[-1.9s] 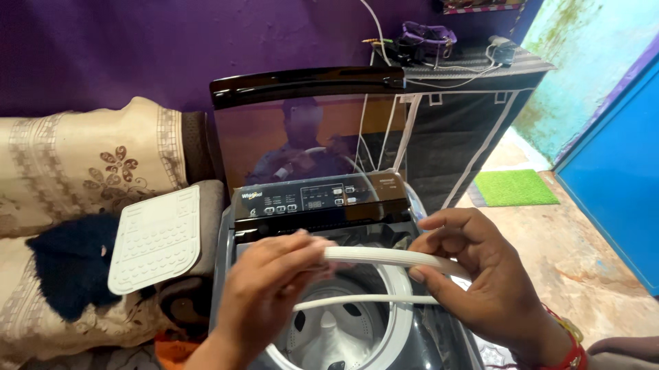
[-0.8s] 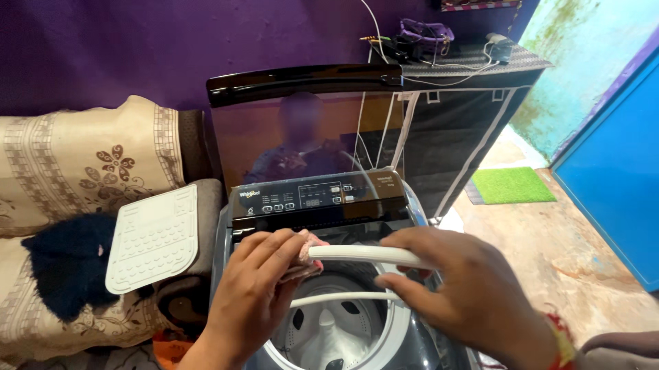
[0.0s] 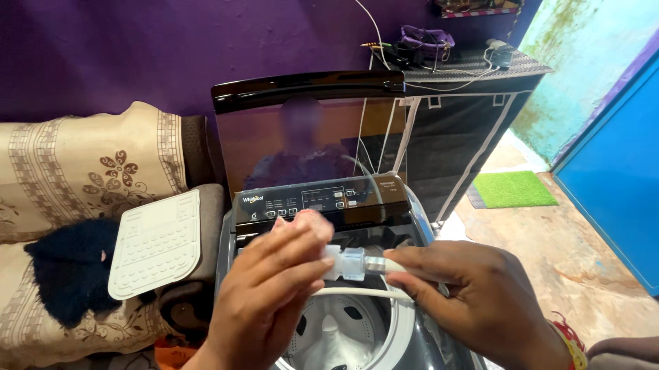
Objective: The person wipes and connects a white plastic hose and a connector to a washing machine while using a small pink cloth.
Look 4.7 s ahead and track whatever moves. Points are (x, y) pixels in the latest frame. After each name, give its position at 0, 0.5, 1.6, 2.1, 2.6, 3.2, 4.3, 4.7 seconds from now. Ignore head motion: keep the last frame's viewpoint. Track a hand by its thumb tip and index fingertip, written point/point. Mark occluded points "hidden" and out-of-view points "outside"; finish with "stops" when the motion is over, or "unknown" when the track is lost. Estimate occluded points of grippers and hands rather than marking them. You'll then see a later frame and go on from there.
white plastic hose with connectors: (391, 266) (393, 265) (391, 262) (379, 267) (377, 264) (382, 264) (370, 286) (376, 285)
small pink cloth: (312, 226) (349, 241) (360, 239) (357, 252) (355, 257) (358, 247) (340, 284) (352, 292)
left hand: (306, 268)/(313, 247) (351, 290)/(346, 254) (350, 285)/(371, 250) (347, 256)/(356, 249) (356, 271)/(359, 238) (352, 281)/(363, 242) (351, 315)/(364, 297) (346, 298)/(354, 258)
right hand: (397, 281)/(391, 257) (394, 279)/(389, 258) (396, 272)/(388, 251) (385, 277)/(381, 257) (382, 275)/(373, 255) (388, 274)/(383, 254) (380, 296)/(370, 273) (379, 298)/(369, 272)

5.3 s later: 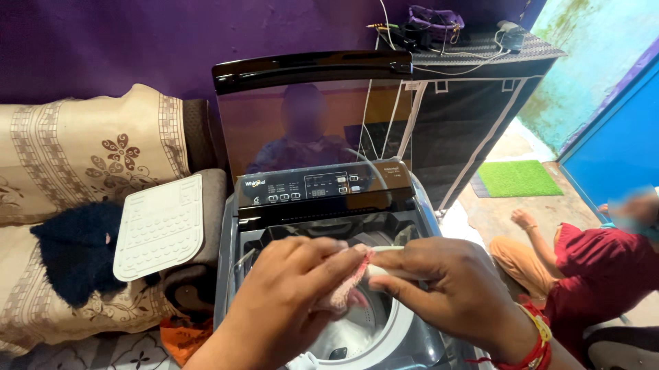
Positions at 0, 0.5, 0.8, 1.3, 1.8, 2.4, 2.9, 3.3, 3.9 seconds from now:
white plastic hose with connectors: (377, 271) (369, 270) (384, 261) (371, 266) (371, 260) (367, 264) (362, 269) (359, 269) (366, 260)
small pink cloth: (348, 286) (328, 259) (336, 263) (298, 216) (268, 254) (315, 263) (335, 270) (322, 264) (335, 259)
left hand: (340, 300)/(359, 254) (329, 262)/(345, 246) (320, 271)/(339, 246) (279, 220)/(286, 215) (299, 259)/(285, 251) (326, 278)/(307, 251) (326, 278)/(332, 242) (338, 284)/(336, 254) (344, 307)/(346, 255)
right hand: (383, 287)/(372, 261) (376, 282)/(370, 259) (386, 273)/(377, 251) (372, 280)/(369, 255) (371, 275)/(369, 252) (368, 280)/(365, 255) (363, 284)/(359, 258) (364, 281)/(359, 259) (369, 271)/(360, 252)

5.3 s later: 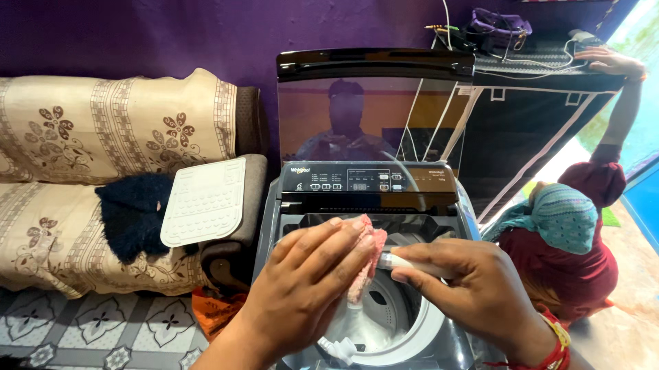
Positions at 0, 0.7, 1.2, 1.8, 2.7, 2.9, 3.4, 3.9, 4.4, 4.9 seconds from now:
white plastic hose with connectors: (402, 263) (390, 278) (408, 255) (408, 259) (386, 271) (386, 277) (391, 269) (390, 271) (382, 292) (382, 268)
small pink cloth: (370, 252) (333, 248) (312, 240) (297, 234) (354, 252) (355, 248) (326, 244) (358, 278) (348, 264) (359, 271)
left hand: (353, 278)/(370, 235) (333, 231)/(346, 264) (308, 233)/(331, 227) (322, 238)/(317, 252) (370, 243)/(358, 246) (361, 223)/(359, 261) (354, 232)/(347, 245) (371, 274)/(360, 246) (371, 319)/(353, 298) (367, 273)/(349, 258)
right hand: (401, 276)/(395, 251) (391, 292)/(388, 266) (405, 273)/(403, 243) (406, 275)/(406, 246) (390, 285)/(389, 261) (388, 291)/(385, 264) (394, 286)/(394, 259) (395, 284)/(394, 262) (389, 308)/(384, 278) (389, 280)/(383, 258)

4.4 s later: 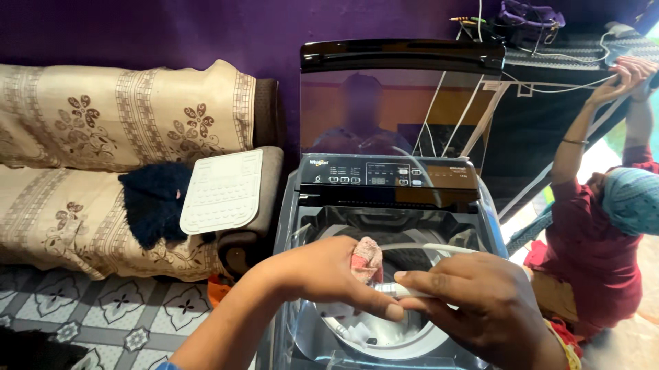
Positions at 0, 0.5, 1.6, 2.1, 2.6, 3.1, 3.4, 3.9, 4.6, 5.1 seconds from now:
white plastic hose with connectors: (402, 291) (401, 266) (405, 215) (417, 220) (461, 184) (506, 204) (463, 195) (338, 206) (479, 193) (483, 237)
small pink cloth: (367, 261) (378, 268) (290, 241) (334, 238) (253, 263) (411, 365) (420, 290) (501, 249) (325, 222) (439, 239)
left hand: (390, 318)/(370, 295) (387, 270)/(369, 255) (343, 258)/(310, 236) (383, 238)/(345, 224) (311, 253)/(288, 246) (421, 363)/(414, 354) (443, 291)/(426, 245) (511, 267)/(506, 203) (350, 225)/(345, 198) (451, 239)/(442, 202)
right hand: (409, 307)/(404, 277) (407, 279)/(401, 256) (463, 234)/(451, 209) (447, 235)/(446, 215) (544, 205)/(557, 195) (543, 118)/(491, 128) (461, 175)/(434, 177) (473, 252)/(476, 218) (537, 230)/(545, 198) (472, 247)/(463, 226)

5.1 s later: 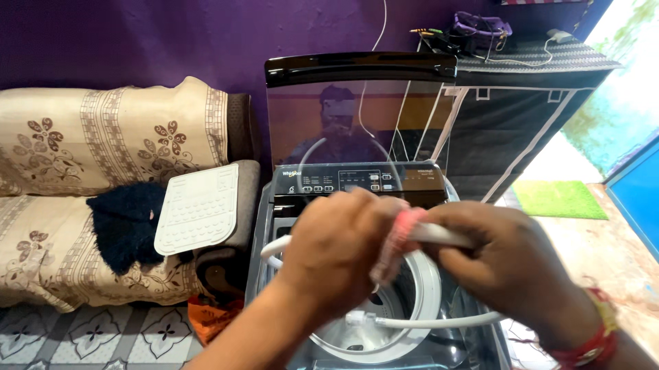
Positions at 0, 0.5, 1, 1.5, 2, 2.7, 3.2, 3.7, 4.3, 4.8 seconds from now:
white plastic hose with connectors: (441, 234) (431, 219) (438, 214) (439, 217) (497, 161) (436, 196) (462, 183) (466, 190) (469, 182) (466, 195)
small pink cloth: (398, 238) (352, 230) (332, 231) (355, 224) (296, 218) (352, 222) (309, 197) (327, 215) (319, 205) (300, 220)
left hand: (409, 237)/(398, 203) (366, 229)/(358, 199) (352, 231)/(347, 208) (379, 228)/(368, 195) (321, 214)/(316, 205) (378, 228)/(362, 201) (309, 192)/(317, 175) (363, 223)/(341, 196) (329, 198)/(346, 196) (334, 207)/(323, 217)
right hand: (435, 245)/(426, 226) (459, 239)/(445, 217) (461, 231)/(458, 218) (457, 234)/(445, 211) (510, 200)/(513, 190) (429, 210)/(442, 190) (484, 200)/(484, 177) (485, 209)/(480, 185) (492, 198)/(502, 171) (481, 213)/(487, 186)

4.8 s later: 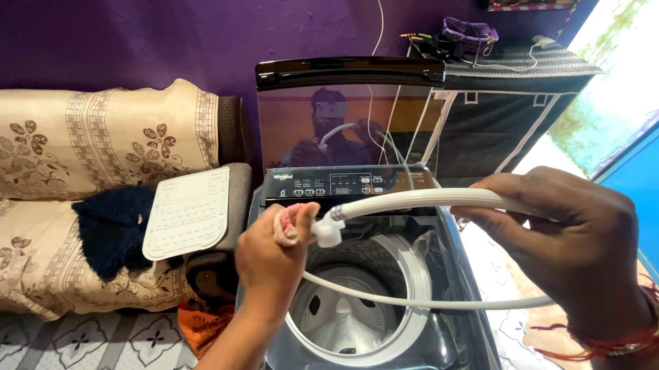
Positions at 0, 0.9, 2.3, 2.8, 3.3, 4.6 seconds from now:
white plastic hose with connectors: (453, 196) (432, 201) hidden (551, 331) (530, 352) (299, 94)
small pink cloth: (289, 224) (316, 228) (361, 315) (309, 290) (323, 260) (133, 248)
left hand: (323, 210)/(312, 220) (332, 229)/(321, 199) (373, 326)/(349, 310) (322, 281)/(319, 290) (342, 255)/(339, 252) (164, 223)/(160, 226)
right hand: (468, 214)/(473, 187) (445, 214)/(449, 193) unknown

